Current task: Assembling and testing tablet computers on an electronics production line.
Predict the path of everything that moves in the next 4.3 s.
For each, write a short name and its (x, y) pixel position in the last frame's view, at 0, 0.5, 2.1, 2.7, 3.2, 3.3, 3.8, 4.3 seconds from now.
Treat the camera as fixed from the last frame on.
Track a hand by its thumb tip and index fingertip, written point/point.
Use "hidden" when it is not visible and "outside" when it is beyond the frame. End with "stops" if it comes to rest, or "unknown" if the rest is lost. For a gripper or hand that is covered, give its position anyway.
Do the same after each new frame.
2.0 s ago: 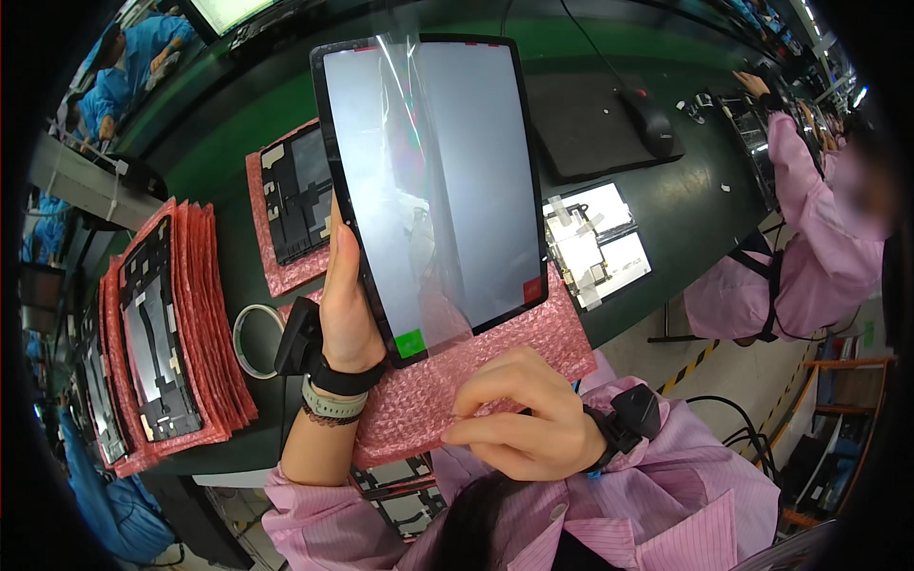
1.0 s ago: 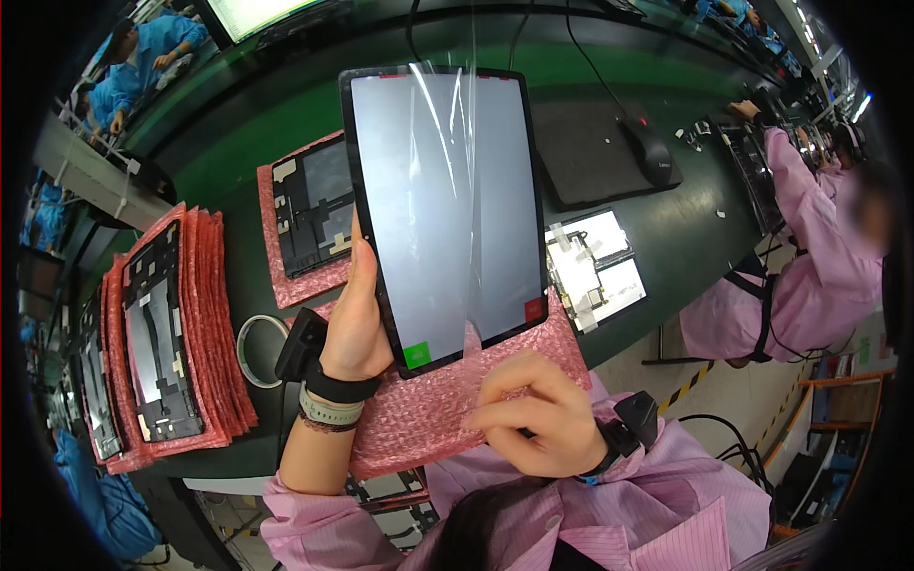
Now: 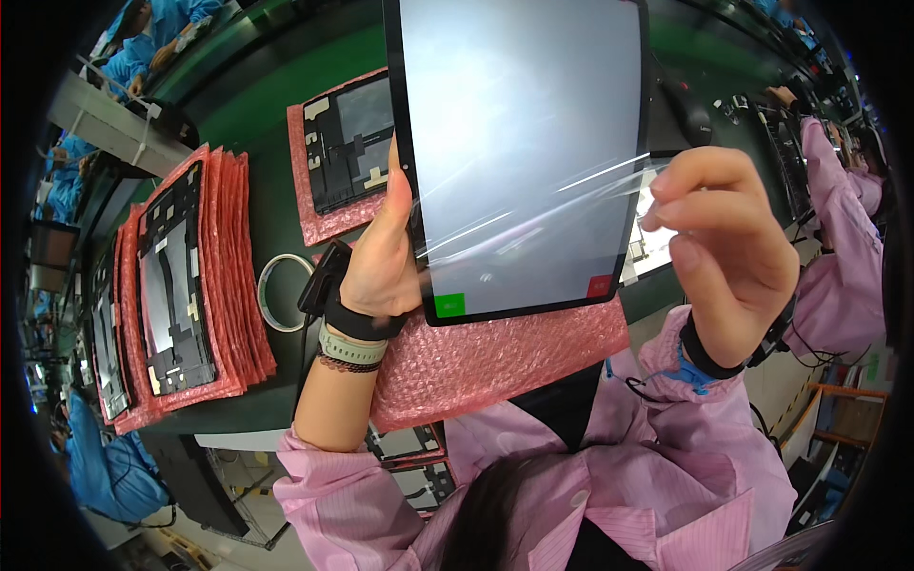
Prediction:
tablet display panel: (521, 150) (525, 162) (509, 157) (509, 149) (507, 158) (507, 159) (519, 166) (527, 170)
clear protective film: (536, 200) (545, 208) (559, 114) (548, 117) (534, 195) (538, 208) (487, 164) (488, 168)
left hand: (386, 169)/(430, 132) (404, 170)/(449, 138) (382, 194)/(425, 154) (382, 186)/(417, 141) (392, 182)/(429, 143) (390, 184)/(435, 149) (401, 193)/(440, 159) (407, 194)/(446, 160)
right hand: (687, 240)/(669, 201) (705, 234)/(702, 218) (646, 279)/(648, 277) (651, 276)/(650, 273) (650, 282)/(665, 268) (634, 281)/(660, 261) (478, 428)/(440, 413) (481, 439)/(437, 418)

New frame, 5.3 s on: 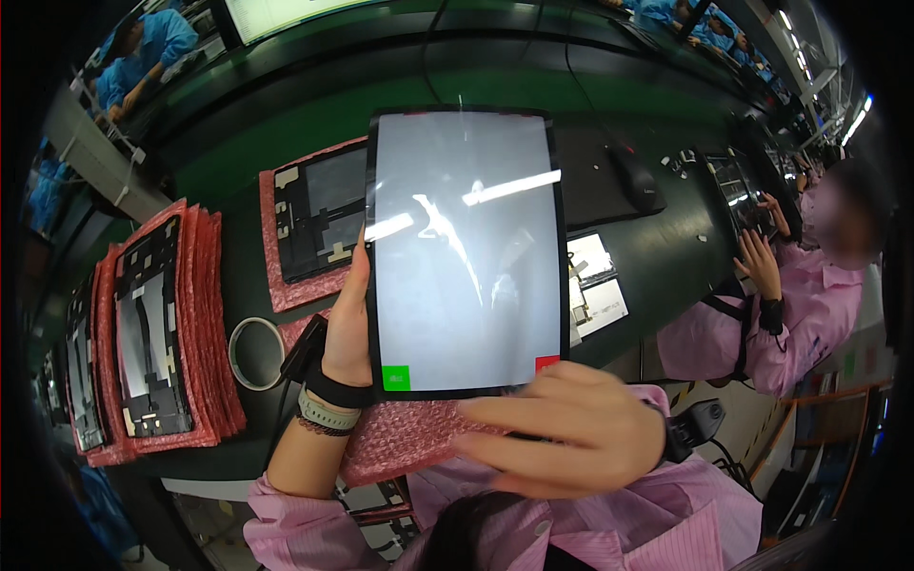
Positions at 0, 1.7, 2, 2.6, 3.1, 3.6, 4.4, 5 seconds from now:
tablet display panel: (467, 253) (499, 282) (500, 282) (469, 260) (453, 239) (470, 271) (438, 262) (436, 267)
clear protective film: (467, 253) (499, 282) (500, 282) (469, 260) (453, 239) (470, 271) (438, 262) (436, 267)
left hand: (360, 247)/(414, 231) (417, 283)/(426, 247) (415, 283)/(428, 245) (343, 262)/(392, 252) (330, 245)/(387, 227) (347, 263)/(399, 254) (314, 257)/(360, 255) (322, 259)/(370, 256)
right hand: (510, 465)/(484, 427) (618, 212)/(575, 190) (620, 212)/(577, 189) (589, 223)/(553, 190) (561, 241)/(519, 204) (573, 229)/(518, 212) (546, 241)/(498, 214) (545, 245)/(497, 219)

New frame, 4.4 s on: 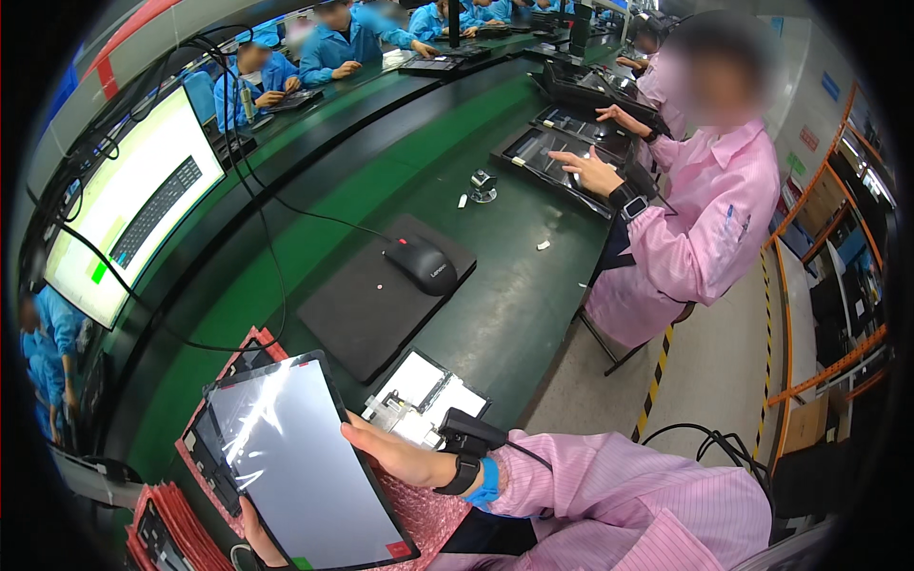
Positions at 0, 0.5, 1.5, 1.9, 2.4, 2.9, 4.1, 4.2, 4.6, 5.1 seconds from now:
tablet display panel: (303, 464) (305, 468) (322, 463) (309, 467) (284, 444) (296, 456) (262, 459) (267, 456) (276, 447) (279, 375)
clear protective film: (303, 464) (305, 468) (322, 463) (309, 467) (284, 444) (296, 456) (262, 459) (267, 456) (276, 447) (279, 375)
left hand: (237, 495)/(265, 477) (243, 494)/(272, 473) (262, 504)/(288, 483) (248, 511)/(276, 483) unknown
right hand: (339, 425)/(316, 404) (344, 425)/(319, 407) (366, 408)/(338, 407) (341, 422)/(329, 408) (319, 478)/(306, 397) (319, 448)/(310, 386) (289, 390)/(267, 382) (290, 389)/(267, 396) (316, 369)/(287, 402) (333, 318)/(292, 346)

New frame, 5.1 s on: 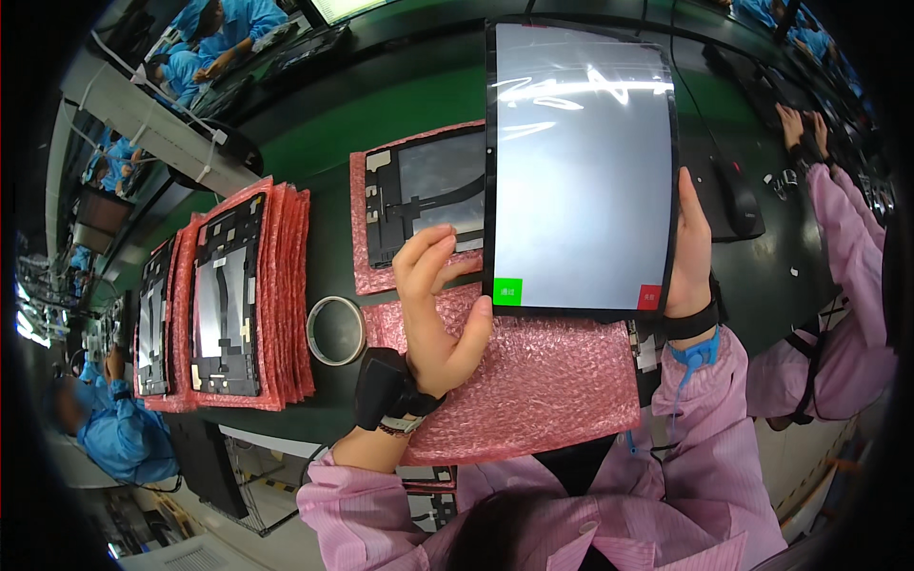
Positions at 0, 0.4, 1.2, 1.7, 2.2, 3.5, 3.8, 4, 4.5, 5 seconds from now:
tablet display panel: (580, 168) (574, 171) (527, 197) (530, 195) (557, 175) (564, 177) (541, 194) (554, 185) (578, 170) (618, 156)
left hand: (478, 300)/(439, 232) (507, 321)/(528, 281) (506, 339)/(515, 297) (584, 273)/(619, 145) (599, 259)/(627, 170) (536, 212)/(564, 125) (554, 205)/(561, 119) (555, 204)/(552, 121) (622, 281)/(645, 227) (608, 286)/(641, 249)
right hand: (682, 171)/(627, 157) (679, 172)/(622, 159) (656, 211)/(606, 192) (660, 223)/(600, 192) (681, 209)/(627, 174) (675, 208)/(623, 175) (654, 229)/(595, 198) unknown

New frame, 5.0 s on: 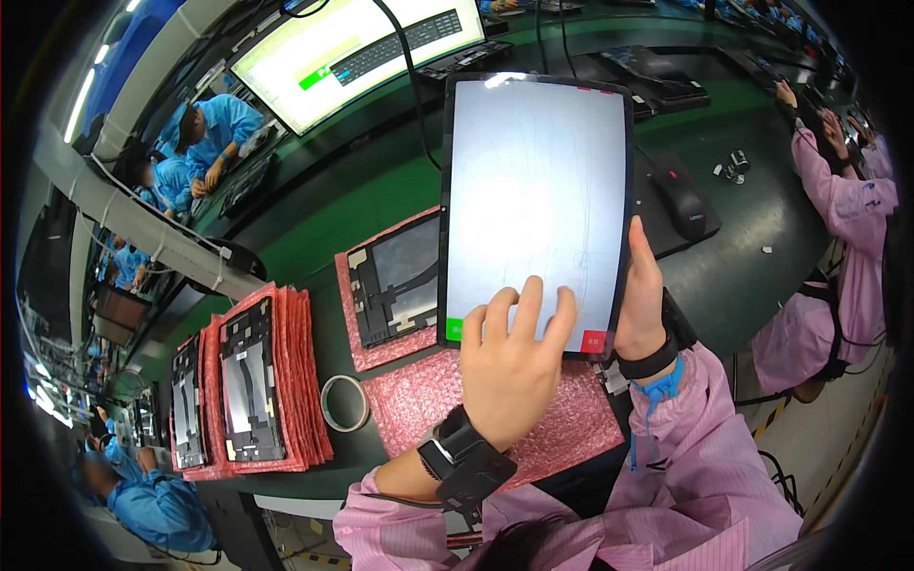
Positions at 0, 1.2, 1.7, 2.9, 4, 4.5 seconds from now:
tablet display panel: (536, 214) (473, 273) (513, 235) (532, 230) (508, 383) (500, 408)
left hand: (545, 330)/(562, 292) (517, 303)/(484, 226) (530, 350)/(545, 289) (484, 388)/(438, 272) (415, 479)/(403, 432) (412, 468)/(443, 434)
right hand: (636, 218)/(573, 206) (575, 263)/(529, 251) (619, 227)/(558, 220) (653, 213)/(599, 203) (609, 360)/(573, 356) (609, 362)/(591, 342)

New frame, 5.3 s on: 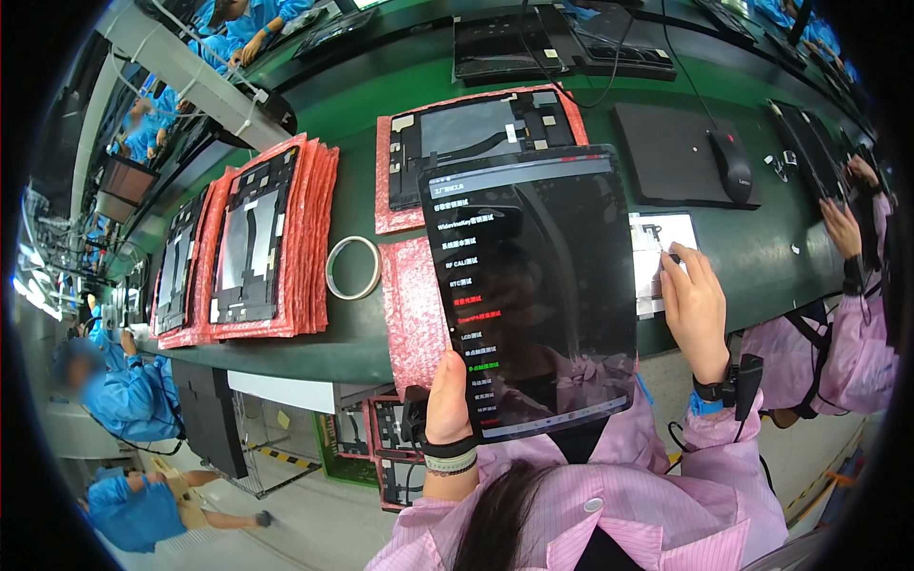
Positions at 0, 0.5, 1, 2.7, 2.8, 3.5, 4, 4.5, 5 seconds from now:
tablet display panel: (534, 293) (573, 292) (577, 192) (510, 304) stops
clear protective film: (534, 293) (570, 295) hidden hidden hidden hidden hidden hidden hidden
short black flex cable: hidden hidden hidden (558, 278) (558, 273) (555, 265) (561, 275) (587, 273) (592, 273)
left hand: (440, 354)/(474, 323) (485, 346)/(491, 307) (442, 350)/(431, 313) (501, 285)/(498, 239) (529, 273)/(530, 231) (517, 266)/(515, 248) (530, 278)/(533, 239) (557, 286)/(567, 232) (559, 284)/(568, 225)
right hand: (669, 276)/(670, 256) (651, 340)/(628, 281) (638, 346)/(631, 301) (586, 280)/(577, 239) (578, 276)/(569, 234) (560, 277)/(550, 257) (550, 289)/(550, 269) (576, 287)/(569, 263) (581, 286)/(577, 260)

